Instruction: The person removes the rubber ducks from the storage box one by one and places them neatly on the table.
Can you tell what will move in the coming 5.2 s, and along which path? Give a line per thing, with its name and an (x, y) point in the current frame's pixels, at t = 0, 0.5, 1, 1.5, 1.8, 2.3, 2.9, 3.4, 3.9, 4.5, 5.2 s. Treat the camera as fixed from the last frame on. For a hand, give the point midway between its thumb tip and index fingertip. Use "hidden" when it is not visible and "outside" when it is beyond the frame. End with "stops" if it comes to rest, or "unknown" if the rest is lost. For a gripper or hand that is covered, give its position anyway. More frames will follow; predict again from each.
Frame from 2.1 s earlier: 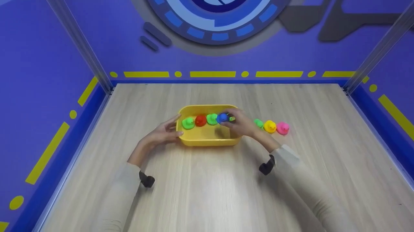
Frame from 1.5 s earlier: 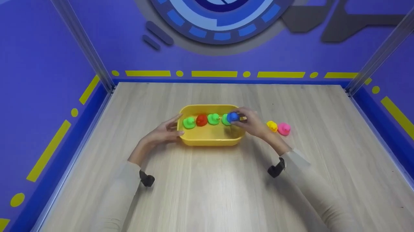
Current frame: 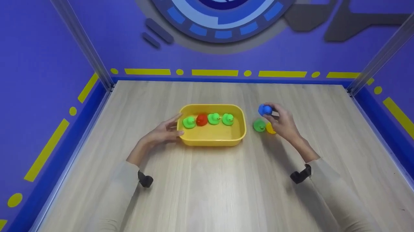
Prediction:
blue rubber duck: (265, 110) (276, 111) (287, 111) (297, 118) (300, 122) (299, 130) stops
right hand: (266, 113) (277, 114) (289, 114) (300, 120) (303, 125) (302, 133) (301, 133) (294, 121) (265, 108) (246, 108) (228, 117)

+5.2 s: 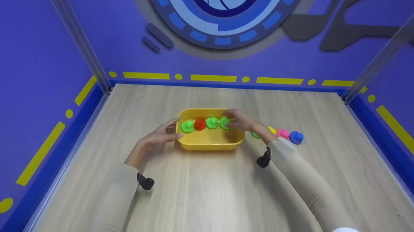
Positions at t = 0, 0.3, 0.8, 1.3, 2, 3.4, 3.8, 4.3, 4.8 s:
green rubber duck: (224, 123) (224, 123) (222, 125) (220, 125) (223, 122) (261, 117) (276, 118) (291, 122) (297, 125)
right hand: (226, 122) (225, 125) (225, 128) (222, 129) (225, 126) (260, 122) (275, 123) (291, 126) (297, 128)

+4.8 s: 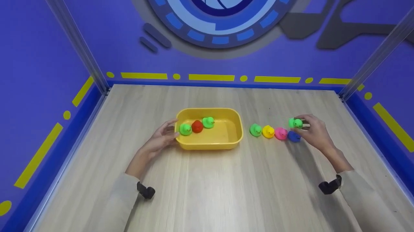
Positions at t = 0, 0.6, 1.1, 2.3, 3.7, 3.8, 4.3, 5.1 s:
green rubber duck: (296, 123) (300, 126) (307, 128) (307, 139) stops
right hand: (295, 127) (300, 129) (307, 130) (308, 141) (286, 127) (282, 124) (252, 114) (219, 118)

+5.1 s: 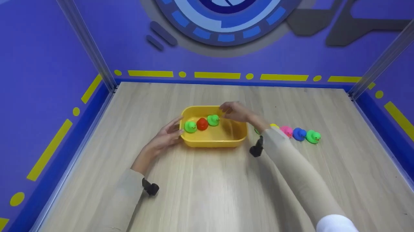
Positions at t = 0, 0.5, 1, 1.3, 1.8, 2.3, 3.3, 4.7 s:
green rubber duck: (213, 120) (213, 121) (214, 124) (214, 126) (218, 121) (222, 120) (240, 116) (293, 118)
right hand: (224, 115) (215, 124) (216, 128) (216, 131) (218, 126) (222, 125) (240, 119) (294, 120)

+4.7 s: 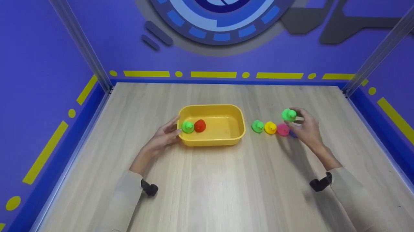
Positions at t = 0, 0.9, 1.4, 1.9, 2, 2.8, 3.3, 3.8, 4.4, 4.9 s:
green rubber duck: (289, 115) (320, 118) (330, 123) (330, 130) (329, 132) (322, 135) stops
right hand: (290, 118) (321, 120) (330, 125) (331, 133) (330, 134) (323, 137) (320, 137) (324, 135) (311, 125) (296, 120)

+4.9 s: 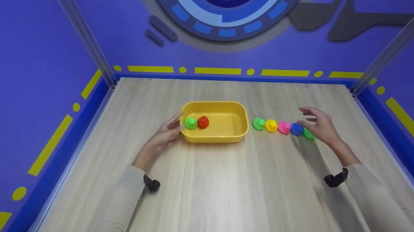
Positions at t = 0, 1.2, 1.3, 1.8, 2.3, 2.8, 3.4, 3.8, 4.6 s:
right hand: (300, 118) (275, 116) (273, 115) (256, 113) (233, 120) (214, 121) (206, 125) (204, 129) (208, 131)

